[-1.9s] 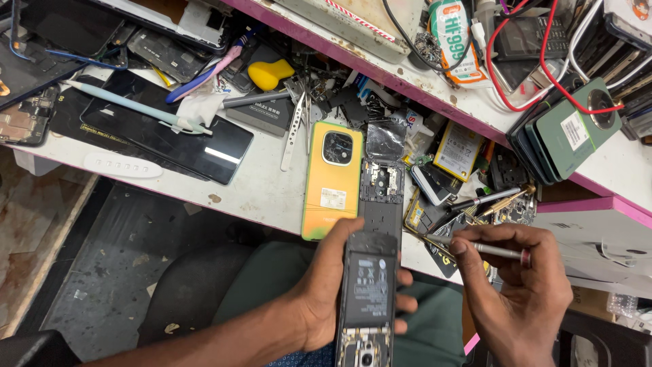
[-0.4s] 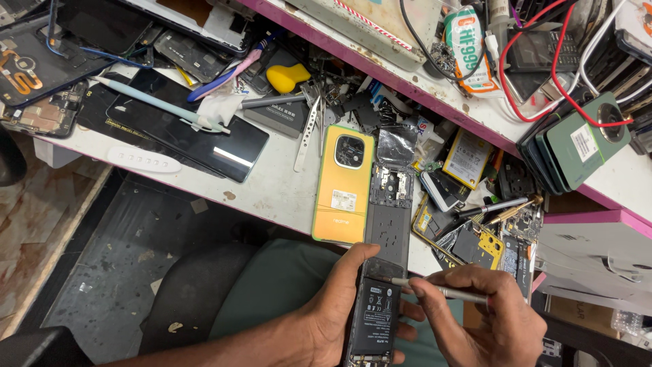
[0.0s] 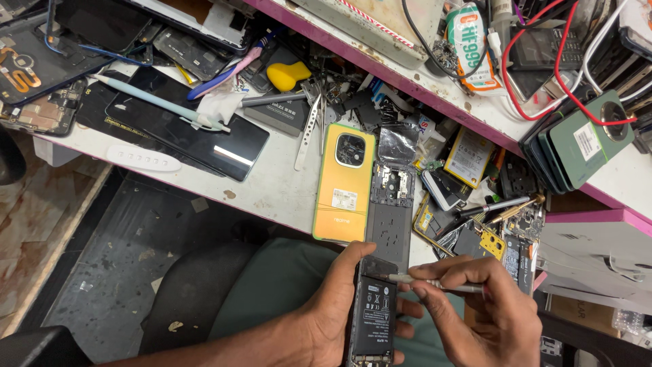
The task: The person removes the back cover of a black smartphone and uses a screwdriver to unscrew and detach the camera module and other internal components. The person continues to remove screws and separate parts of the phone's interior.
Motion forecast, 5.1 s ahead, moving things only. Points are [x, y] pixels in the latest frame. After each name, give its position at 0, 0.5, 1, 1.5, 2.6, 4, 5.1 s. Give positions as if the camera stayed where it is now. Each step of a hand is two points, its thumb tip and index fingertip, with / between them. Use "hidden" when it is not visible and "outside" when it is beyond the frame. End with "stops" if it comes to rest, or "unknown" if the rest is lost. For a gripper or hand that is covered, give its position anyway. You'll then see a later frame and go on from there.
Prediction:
opened black smartphone: [374, 326] [373, 328] [374, 329] [374, 330] [373, 328] [355, 293] [367, 290]
silver screwdriver with pink cap: [432, 283] [434, 274] [434, 279] [433, 274] [434, 275] [455, 232] [486, 250]
small black speaker cover: [380, 269] [381, 273] [381, 274] [382, 275] [381, 274] [351, 220] [367, 223]
left hand: [366, 242]/[410, 287] [369, 246]/[406, 295] [369, 247]/[407, 297] [370, 247]/[409, 297] [369, 245]/[406, 297] [329, 197]/[392, 219] [347, 199]/[400, 227]
right hand: [427, 287]/[446, 285] [432, 284]/[446, 268] [433, 294]/[442, 280] [432, 290]/[447, 270] [436, 282]/[445, 263] [452, 233]/[471, 216] [478, 248]/[498, 232]

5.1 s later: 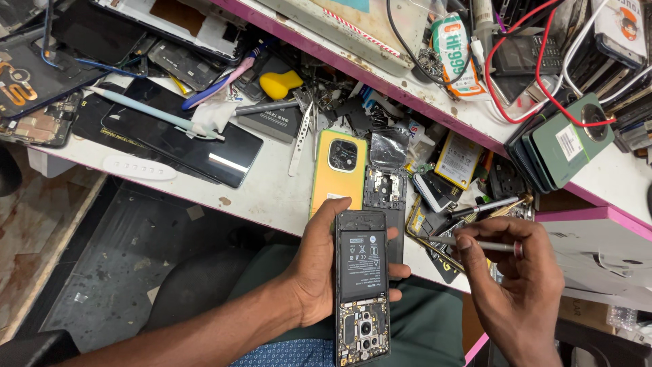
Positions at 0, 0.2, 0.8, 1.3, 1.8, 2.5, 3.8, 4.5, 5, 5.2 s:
opened black smartphone: [363, 286] [363, 289] [367, 300] [367, 301] [367, 302] [373, 301] [362, 296] [362, 305] [361, 308] [358, 308]
silver screwdriver with pink cap: [477, 244] [476, 246] [481, 256] [484, 258] [472, 266] [423, 271] [427, 257] [463, 261] [492, 268] [497, 251]
small black speaker cover: [362, 221] [361, 224] [371, 232] [371, 234] [371, 233] [367, 232] [372, 221] [387, 233] [447, 217] [450, 206]
left hand: [342, 198]/[394, 224] [342, 199]/[396, 230] [349, 202]/[406, 247] [350, 203]/[404, 249] [349, 200]/[405, 245] [348, 207]/[402, 224] [350, 192]/[395, 227] [373, 202]/[406, 232] [371, 198]/[420, 238] [362, 202]/[417, 241]
right hand: [469, 242]/[488, 227] [472, 241]/[493, 228] [482, 242]/[502, 235] [482, 244]/[506, 240] [466, 256]/[490, 251] [416, 274]/[444, 277] [424, 269]/[459, 276] [446, 258]/[457, 245] [450, 243]/[456, 229] [455, 231]/[456, 224]

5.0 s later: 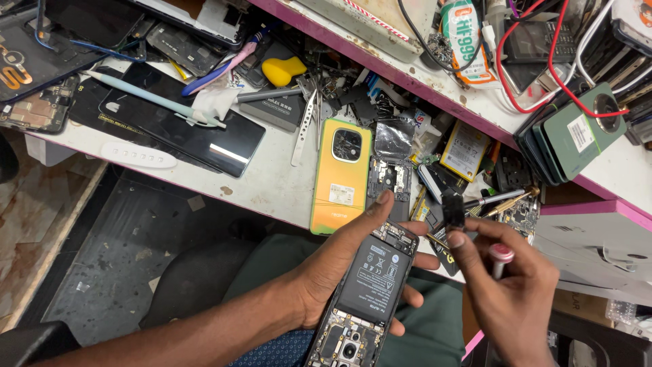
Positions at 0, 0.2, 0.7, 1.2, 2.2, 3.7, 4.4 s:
opened black smartphone: [364, 303] [361, 303] [350, 310] [340, 309] [347, 311] [366, 320] [364, 319]
silver screwdriver with pink cap: [498, 265] [503, 247] [468, 203] [443, 190] [454, 212] [435, 234] [438, 233]
small black speaker cover: [453, 212] [456, 201] [424, 181] [398, 172] stops
left hand: [376, 191]/[425, 233] [367, 195]/[421, 236] [357, 218]/[407, 251] [345, 216]/[400, 249] [351, 209]/[413, 252] [378, 230]/[423, 276] [376, 226]/[431, 269]
right hand: [455, 239]/[462, 225] [460, 226]/[461, 219] [432, 198]/[434, 188] [416, 185]/[415, 173] [480, 166]/[465, 173] [443, 225]/[449, 204] [445, 224]/[453, 203]

